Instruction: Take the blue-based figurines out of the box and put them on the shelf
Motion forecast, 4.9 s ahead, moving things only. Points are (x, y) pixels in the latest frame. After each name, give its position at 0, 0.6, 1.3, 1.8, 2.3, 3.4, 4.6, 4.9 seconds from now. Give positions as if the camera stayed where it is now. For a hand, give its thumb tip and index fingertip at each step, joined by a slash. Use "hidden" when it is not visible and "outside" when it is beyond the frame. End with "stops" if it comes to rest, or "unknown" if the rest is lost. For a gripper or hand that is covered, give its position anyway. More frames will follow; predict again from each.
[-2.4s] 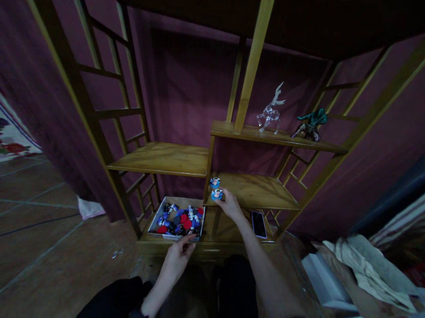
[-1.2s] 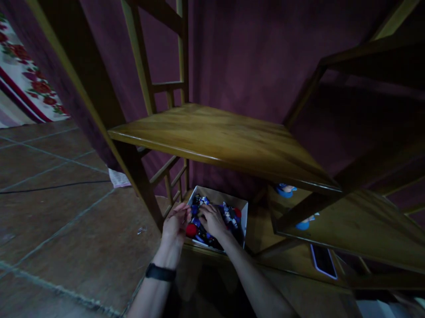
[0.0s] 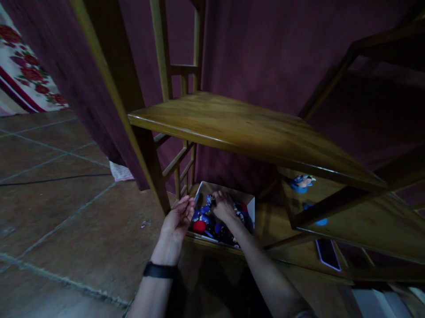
blue-based cartoon figurine: hidden hidden hidden hidden hidden (200, 203) (207, 203) (212, 206)
red-based figurine: (235, 226) (235, 226) (235, 226) (235, 226) (235, 226) (218, 214) (220, 220) (220, 220)
left hand: (189, 204)/(188, 198) (188, 203)/(187, 197) (189, 202)/(188, 197) (191, 202)/(190, 196) (203, 204)/(203, 199) (200, 203)/(199, 199) (207, 205)/(207, 199) (210, 206)/(210, 202)
right hand: (215, 205)/(213, 198) (211, 202)/(206, 198) (224, 200)/(221, 198) (215, 212)/(213, 206) unknown

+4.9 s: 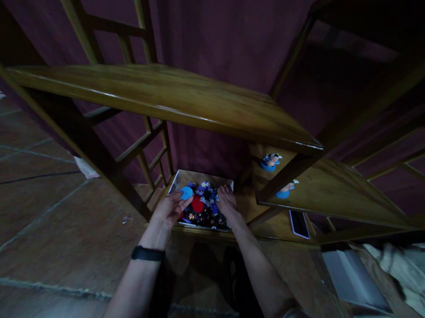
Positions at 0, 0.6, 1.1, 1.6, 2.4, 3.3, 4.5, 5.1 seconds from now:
blue-based cartoon figurine: (186, 193) (199, 193) (201, 193) (203, 195) stops
left hand: (184, 194)/(184, 189) (192, 194)/(193, 193) (198, 195)/(198, 193) (199, 193)/(199, 195) (200, 199)/(198, 198) stops
right hand: (218, 198)/(217, 191) (207, 194)/(206, 189) (205, 197)/(205, 191) (208, 197)/(207, 190) (205, 198)/(203, 193) (203, 199)/(202, 192) (208, 195)/(205, 191) (206, 197)/(206, 194)

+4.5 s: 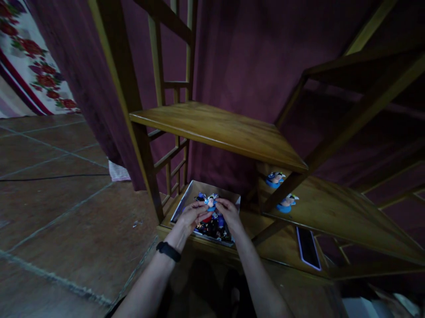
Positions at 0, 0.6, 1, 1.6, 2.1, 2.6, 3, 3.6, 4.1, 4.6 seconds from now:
left hand: (209, 208)/(208, 204) (210, 209)/(208, 206) (210, 209)/(208, 205) (210, 209)/(208, 204) (212, 202)/(207, 193) (211, 202)/(209, 196) (211, 200)/(208, 197) (207, 204)/(207, 201) (209, 206)/(208, 203) (207, 207)/(206, 205)

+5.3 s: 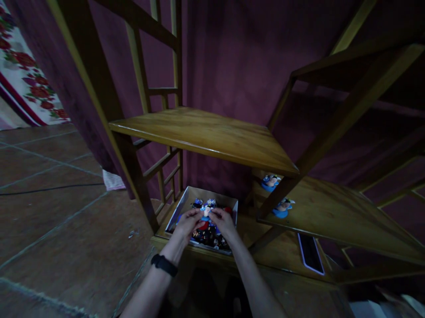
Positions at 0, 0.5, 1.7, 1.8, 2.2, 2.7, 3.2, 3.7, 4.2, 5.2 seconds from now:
left hand: (206, 213)/(205, 213) (203, 212)/(204, 209) (202, 211)/(201, 205) (202, 211)/(200, 203) (202, 210)/(203, 204) (201, 210)/(201, 207) (202, 212)/(200, 211) (205, 214)/(204, 210) stops

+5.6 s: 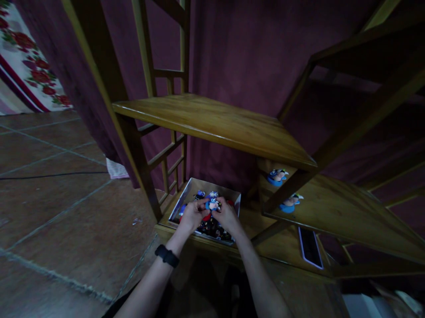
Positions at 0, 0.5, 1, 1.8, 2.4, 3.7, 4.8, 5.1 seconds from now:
blue-based cartoon figurine: (212, 204) (210, 202) (210, 204) (210, 204) (211, 199) (212, 217) (223, 266) (223, 264)
left hand: (211, 212)/(211, 201) (212, 210)/(210, 200) (208, 206)/(207, 203) (207, 207)/(206, 202) (207, 202)/(206, 197) (209, 220)/(207, 217) (220, 269)/(218, 260) (219, 266)/(217, 257)
right hand: (214, 212)/(213, 201) (213, 209)/(212, 197) (215, 204)/(215, 200) (216, 203)/(216, 203) (216, 203)/(216, 199) (217, 218)/(215, 217) (234, 276)/(228, 263) (233, 274)/(229, 261)

